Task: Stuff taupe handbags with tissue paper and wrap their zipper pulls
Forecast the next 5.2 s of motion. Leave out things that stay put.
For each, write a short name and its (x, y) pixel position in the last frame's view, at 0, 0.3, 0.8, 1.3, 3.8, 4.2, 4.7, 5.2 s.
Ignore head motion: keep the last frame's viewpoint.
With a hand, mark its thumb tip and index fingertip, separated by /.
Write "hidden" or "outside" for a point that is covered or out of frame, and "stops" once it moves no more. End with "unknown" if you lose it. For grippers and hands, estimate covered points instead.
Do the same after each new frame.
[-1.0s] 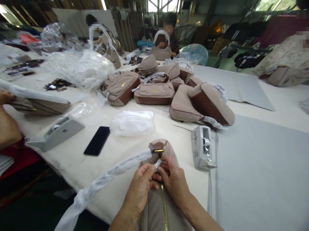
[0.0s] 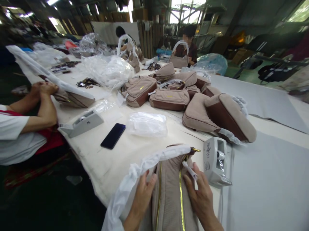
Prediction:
taupe handbag with wrapped strap: (171, 192) (169, 196) (166, 195) (168, 191) (181, 197) (180, 197) (163, 189) (163, 179)
white tissue zipper wrap: (190, 171) (190, 171) (170, 167) (167, 164) hidden hidden hidden hidden
small white tissue piece: hidden hidden hidden hidden (163, 154) (172, 164) (158, 158) (153, 149)
left hand: (155, 176)/(153, 166) (168, 180)/(160, 160) (166, 169)/(167, 169) (166, 168)/(169, 161) (161, 154)/(160, 153) (171, 168)/(170, 161) (160, 155)/(158, 153) (146, 136)/(147, 134)
right hand: (187, 178)/(190, 164) (185, 178)/(188, 168) (178, 166)/(175, 168) (172, 164)/(172, 168) unknown

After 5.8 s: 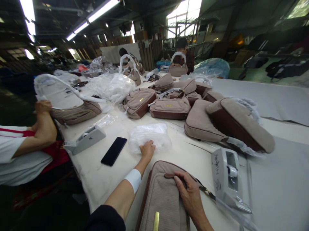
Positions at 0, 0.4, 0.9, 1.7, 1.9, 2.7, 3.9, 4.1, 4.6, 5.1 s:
taupe handbag with wrapped strap: (166, 199) (165, 202) (160, 221) (164, 212) (165, 211) (165, 210) (165, 197) (165, 198) (166, 197) (165, 200)
small white tissue piece: (146, 158) (144, 153) (159, 181) (159, 175) (160, 174) (161, 176) (163, 172) (163, 170) (163, 168) (160, 171)
left hand: (154, 146)/(153, 144) (147, 154)/(149, 150) (160, 185)/(163, 174) (159, 171)/(160, 174) (160, 171)/(161, 174) (161, 172)/(162, 174) (162, 169)/(164, 170) (162, 168)/(166, 167) (161, 164)/(164, 164) (158, 167)/(160, 169)
right hand: (177, 178)/(175, 175) (177, 178)/(174, 176) (164, 177)/(164, 183) (177, 174)/(180, 176) (183, 174)/(181, 175) (187, 176)/(184, 177) (176, 173)/(174, 168) (175, 174)/(170, 169) (175, 171)/(177, 174) (181, 176)/(179, 166)

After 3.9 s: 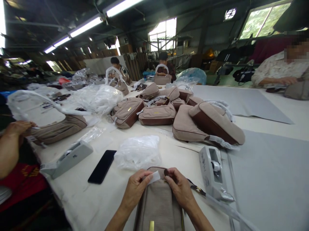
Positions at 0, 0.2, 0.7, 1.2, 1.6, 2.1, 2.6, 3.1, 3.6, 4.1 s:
taupe handbag with wrapped strap: (158, 203) (158, 203) (159, 202) (158, 205) (157, 204) (159, 204) (158, 207) (156, 210) (152, 209) (150, 208)
small white tissue piece: (154, 177) (154, 175) (154, 173) (151, 177) (150, 176) (159, 174) (165, 178) (161, 174) (153, 170) (152, 172)
left hand: (153, 174)/(155, 175) (153, 173)/(156, 172) (152, 169)/(155, 170) (150, 174)/(152, 175) (149, 173)/(151, 175) (157, 171)/(159, 171) (165, 178)/(169, 180) (160, 173)/(161, 175) (157, 169)/(157, 172) (154, 171)/(153, 174)
right hand: (167, 176)/(165, 172) (166, 177)/(161, 173) (166, 175)/(168, 177) (171, 178)/(169, 169) (166, 180)/(164, 181) (166, 180)/(163, 183) (169, 186)/(165, 171) (167, 177)/(166, 175) (158, 174)/(157, 175) (155, 177)/(156, 182)

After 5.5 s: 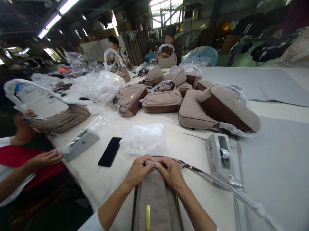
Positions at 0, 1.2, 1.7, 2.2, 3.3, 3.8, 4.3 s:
small white tissue piece: (153, 163) (152, 167) (152, 169) (152, 170) (155, 175) (157, 172) (159, 165)
left hand: (153, 164)/(156, 165) (150, 167)/(154, 164) (155, 170)/(158, 167) (151, 173)/(155, 166) (152, 169)/(153, 171) (154, 171)/(153, 174) (159, 161)/(158, 162)
right hand: (156, 165)/(154, 165) (157, 167)/(156, 169) (157, 170)/(157, 171) (158, 170)/(155, 169) (164, 172)/(159, 168) (167, 171)/(160, 163) (162, 162)/(162, 167)

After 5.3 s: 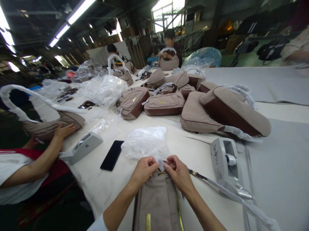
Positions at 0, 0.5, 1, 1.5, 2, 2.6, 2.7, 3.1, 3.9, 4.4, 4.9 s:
taupe handbag with wrapped strap: (156, 199) (155, 199) (155, 199) (155, 200) (155, 201) (153, 201) (153, 201) (153, 201) (153, 200) (151, 197) (150, 195)
small white tissue piece: (161, 165) (159, 166) (158, 167) (155, 167) (152, 167) (153, 166) (153, 165) (153, 165) (152, 165) (151, 168) (150, 167)
left hand: (161, 163)/(156, 168) (159, 161)/(159, 160) (159, 159)/(157, 165) (157, 165)/(156, 166) (156, 168)/(155, 167) (156, 167)/(155, 167) (156, 167)/(156, 167) (153, 166)/(155, 160) (153, 167)/(154, 167) (150, 168)/(152, 169) (148, 171)/(153, 165)
right hand: (164, 165)/(165, 165) (163, 165)/(161, 168) (162, 167)/(162, 171) (161, 168)/(159, 167) (158, 167)/(159, 172) (161, 168)/(161, 174) (161, 166)/(161, 171) (158, 168)/(159, 172) (155, 167)/(156, 171) (157, 164)/(154, 166) (155, 168)/(156, 172)

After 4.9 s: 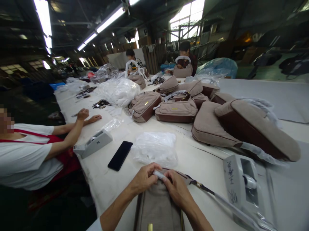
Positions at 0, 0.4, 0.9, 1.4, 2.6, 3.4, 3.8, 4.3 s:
taupe handbag with wrapped strap: (158, 205) (158, 208) (162, 208) (161, 212) (155, 223) (156, 220) (158, 223) (153, 221)
small white tissue piece: (159, 175) (158, 183) (157, 184) (157, 184) (157, 186) stops
left hand: (157, 179)/(162, 173) (164, 185)/(165, 186) (160, 186)/(158, 184) (161, 185)/(159, 183) (155, 187)/(156, 178) (156, 188)/(160, 185) (155, 187)/(160, 187) (155, 187)/(155, 189)
right hand: (164, 177)/(165, 181) (163, 186)/(162, 185) (273, 210)/(270, 219) (282, 229)/outside (161, 183)/(166, 191) (161, 187)/(162, 191) (163, 195)/(166, 187) (157, 191)/(162, 187)

